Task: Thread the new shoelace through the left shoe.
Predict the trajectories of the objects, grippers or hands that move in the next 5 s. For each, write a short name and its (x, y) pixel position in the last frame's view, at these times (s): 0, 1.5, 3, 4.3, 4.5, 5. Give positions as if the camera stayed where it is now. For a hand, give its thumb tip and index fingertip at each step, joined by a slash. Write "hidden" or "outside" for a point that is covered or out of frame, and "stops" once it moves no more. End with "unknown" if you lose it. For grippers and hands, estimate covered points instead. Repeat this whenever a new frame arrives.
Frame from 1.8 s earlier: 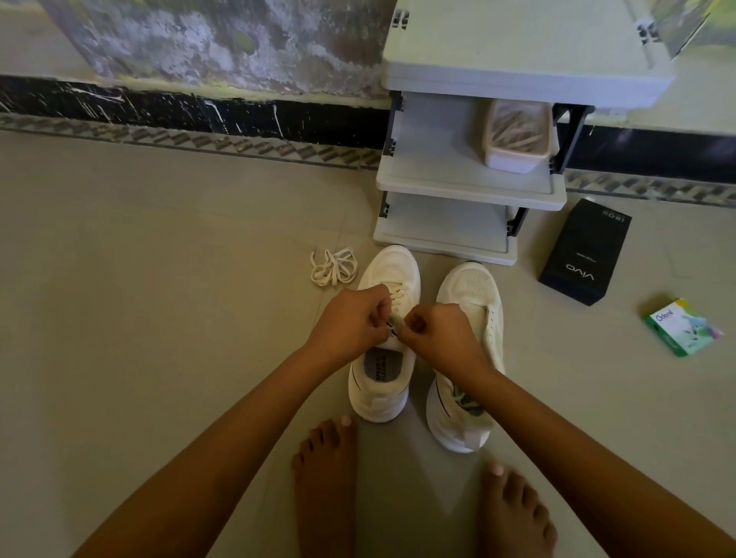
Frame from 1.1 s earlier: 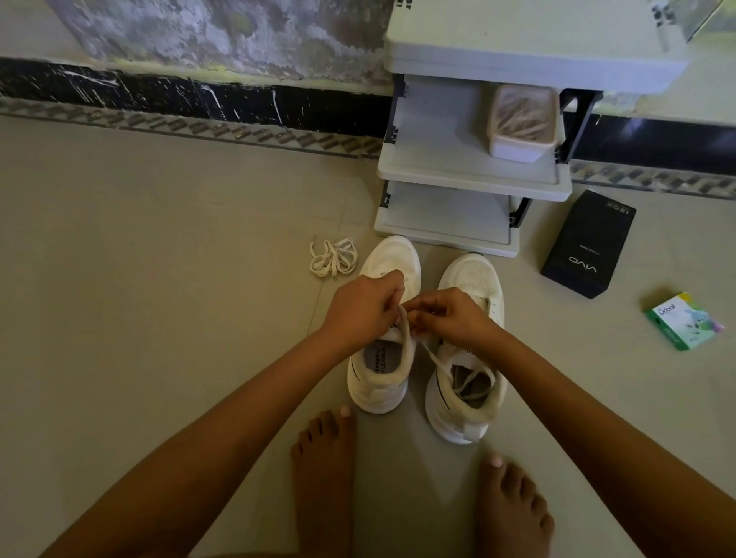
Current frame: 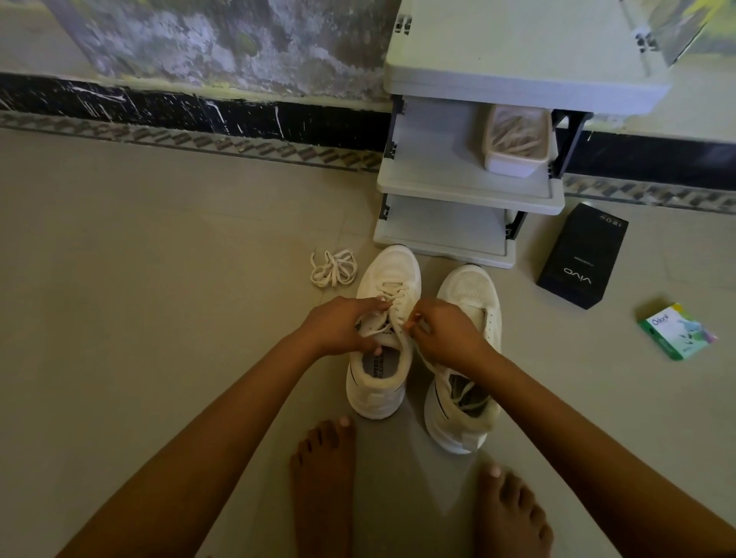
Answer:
white shoelace: (400, 313) (402, 329) (394, 303) (380, 307) stops
left hand: (382, 347)/(387, 297) (382, 349)/(386, 297) (369, 292)/(358, 293) (365, 322)/(372, 316) (365, 324)/(372, 317) (363, 313)/(375, 312)
right hand: (408, 318)/(411, 319) (407, 332)/(417, 340) (434, 289)/(434, 262) (374, 318)/(384, 329) (370, 319)/(378, 329) (376, 317)/(379, 325)

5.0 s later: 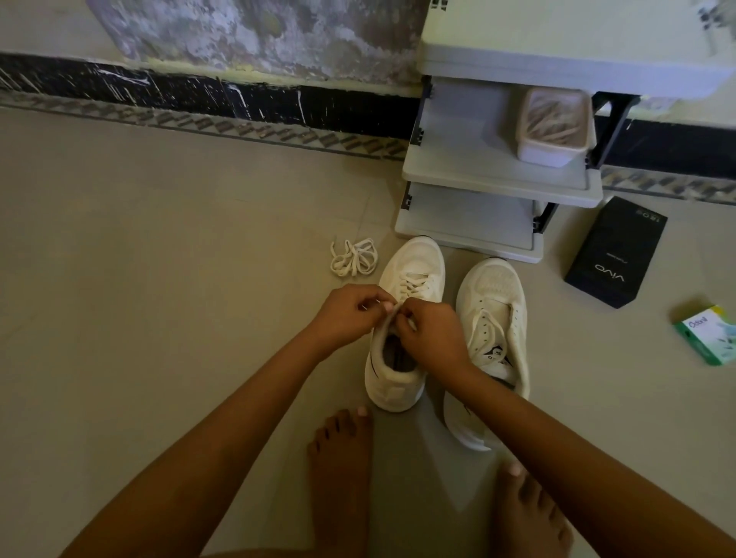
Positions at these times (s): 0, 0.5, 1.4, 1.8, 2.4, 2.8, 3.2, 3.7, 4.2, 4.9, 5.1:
white shoelace: (403, 296) (398, 295) (402, 297) (403, 299) (414, 304) (407, 300) (409, 301) (415, 313) (420, 313) (436, 310) (417, 306)
left hand: (385, 304)/(397, 304) (363, 222)/(376, 232) (385, 295)/(385, 267) (387, 285)/(384, 298) (404, 315)/(401, 299) (372, 286)/(389, 288) (389, 302)/(403, 299) (399, 326)/(406, 316) (416, 324)/(415, 318) (398, 341)/(413, 292) (399, 340)/(412, 293)
right hand: (399, 308)/(401, 317) (405, 325)/(412, 289) (403, 324)/(412, 289) (400, 326)/(412, 290) (433, 309)/(422, 302) (410, 322)/(421, 310) (413, 327)/(421, 326) (421, 323)/(423, 326) (416, 328)/(419, 313) (476, 225)/(467, 233) (420, 319)/(431, 321)

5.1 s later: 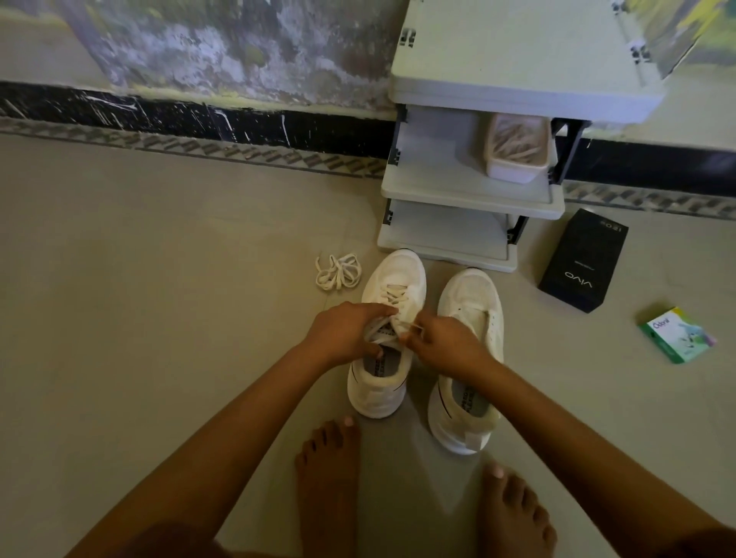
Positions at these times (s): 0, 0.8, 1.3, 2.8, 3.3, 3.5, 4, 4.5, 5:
white shoelace: (398, 315) (395, 320) (397, 321) (394, 313) (384, 305) stops
left hand: (382, 349)/(394, 304) (379, 346)/(377, 307) (377, 343)/(361, 325) (367, 298)/(368, 298) (377, 308)/(380, 295) (374, 342)/(373, 322) (370, 333)/(371, 323) (368, 334)/(371, 326) (355, 329)/(372, 332)
right hand: (401, 328)/(412, 330) (410, 334)/(417, 346) (414, 301)/(409, 305) (440, 299)/(428, 301) (384, 310)/(384, 309) (384, 331)/(388, 333) (373, 327)/(381, 332) (374, 330)/(382, 338) (380, 331)/(380, 337)

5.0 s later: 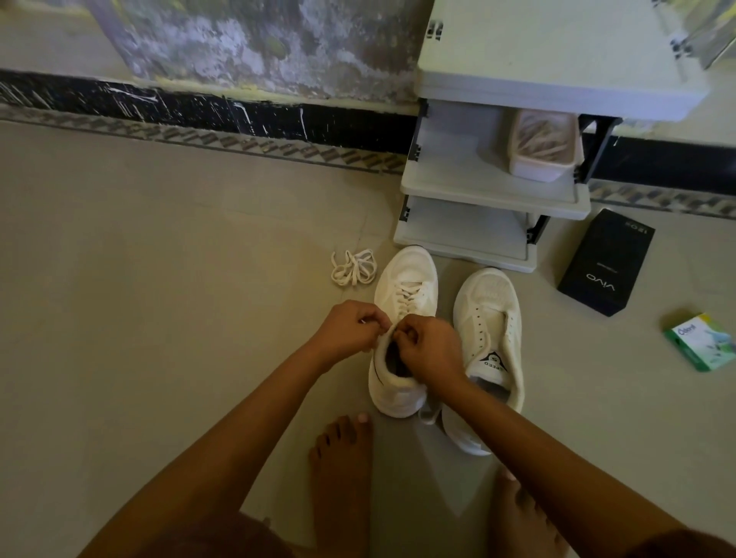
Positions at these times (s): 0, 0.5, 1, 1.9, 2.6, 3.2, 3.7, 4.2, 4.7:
white shoelace: (403, 308) (403, 304) (405, 309) (405, 311) (402, 294) (430, 264) (433, 254) (420, 282) (419, 280)
left hand: (372, 326)/(389, 329) (379, 289)/(383, 296) (389, 317)/(378, 325) (394, 320)/(393, 304) (365, 212)/(382, 212) (422, 106)/(429, 96) (441, 100)/(447, 87) (411, 181)/(425, 178) (406, 249)/(407, 238)
right hand: (396, 329)/(397, 334) (402, 337)/(407, 294) (407, 332)/(414, 294) (416, 323)/(425, 332) (455, 210)/(460, 244) (449, 133)/(456, 111) (444, 111)/(441, 111) (445, 207)/(433, 205) (421, 259)/(427, 246)

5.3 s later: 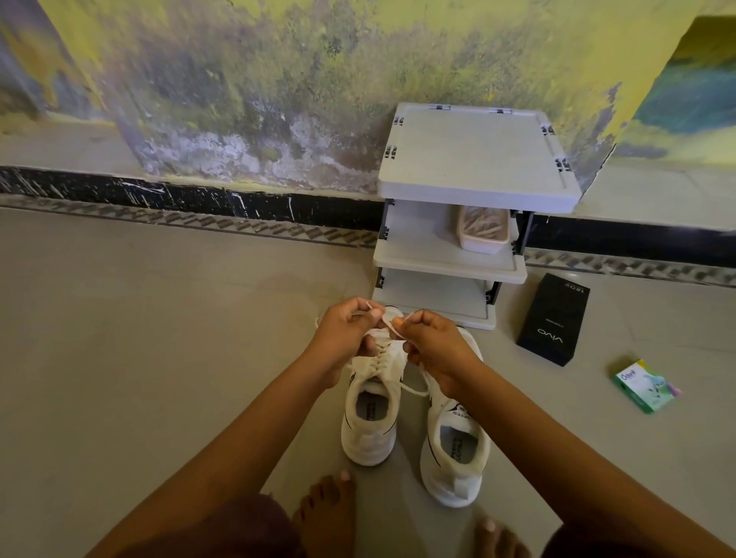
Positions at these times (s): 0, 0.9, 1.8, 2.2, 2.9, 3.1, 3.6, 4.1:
white shoelace: (388, 341) (388, 346) (389, 341) (391, 335) (378, 368) stops
left hand: (377, 310)/(385, 313) (390, 337)/(399, 336) (389, 334)/(399, 316) (373, 305)/(386, 313) (334, 363)/(323, 363) (329, 366)/(323, 365) (356, 366)/(359, 366) (358, 367)/(360, 375)
right hand: (393, 320)/(396, 326) (400, 323)/(401, 330) (402, 323)/(399, 328) (406, 311)/(401, 316) (430, 361)/(440, 367) (437, 372)/(442, 370) (392, 368)/(394, 369) (397, 373)/(397, 378)

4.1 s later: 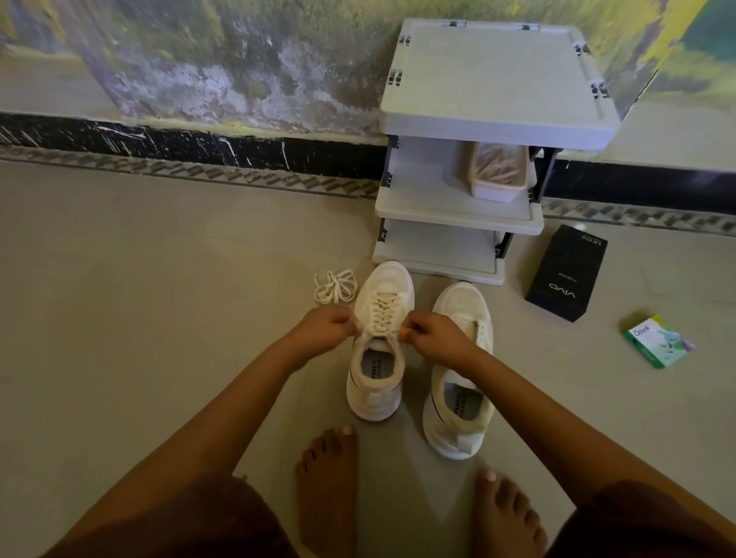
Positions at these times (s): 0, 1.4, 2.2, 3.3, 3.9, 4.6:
white shoelace: (381, 326) (384, 310) (376, 317) (379, 319) (379, 324) (381, 333)
left hand: (359, 324)/(361, 333) (381, 316)/(386, 304) (368, 305)/(375, 306) (388, 329)/(387, 312) (361, 318)/(359, 320) (335, 337)/(328, 338)
right hand: (400, 330)/(400, 335) (376, 310)/(380, 297) (379, 325)/(385, 322) (389, 318)/(395, 317) (394, 320)/(393, 319) (423, 330)/(423, 335)

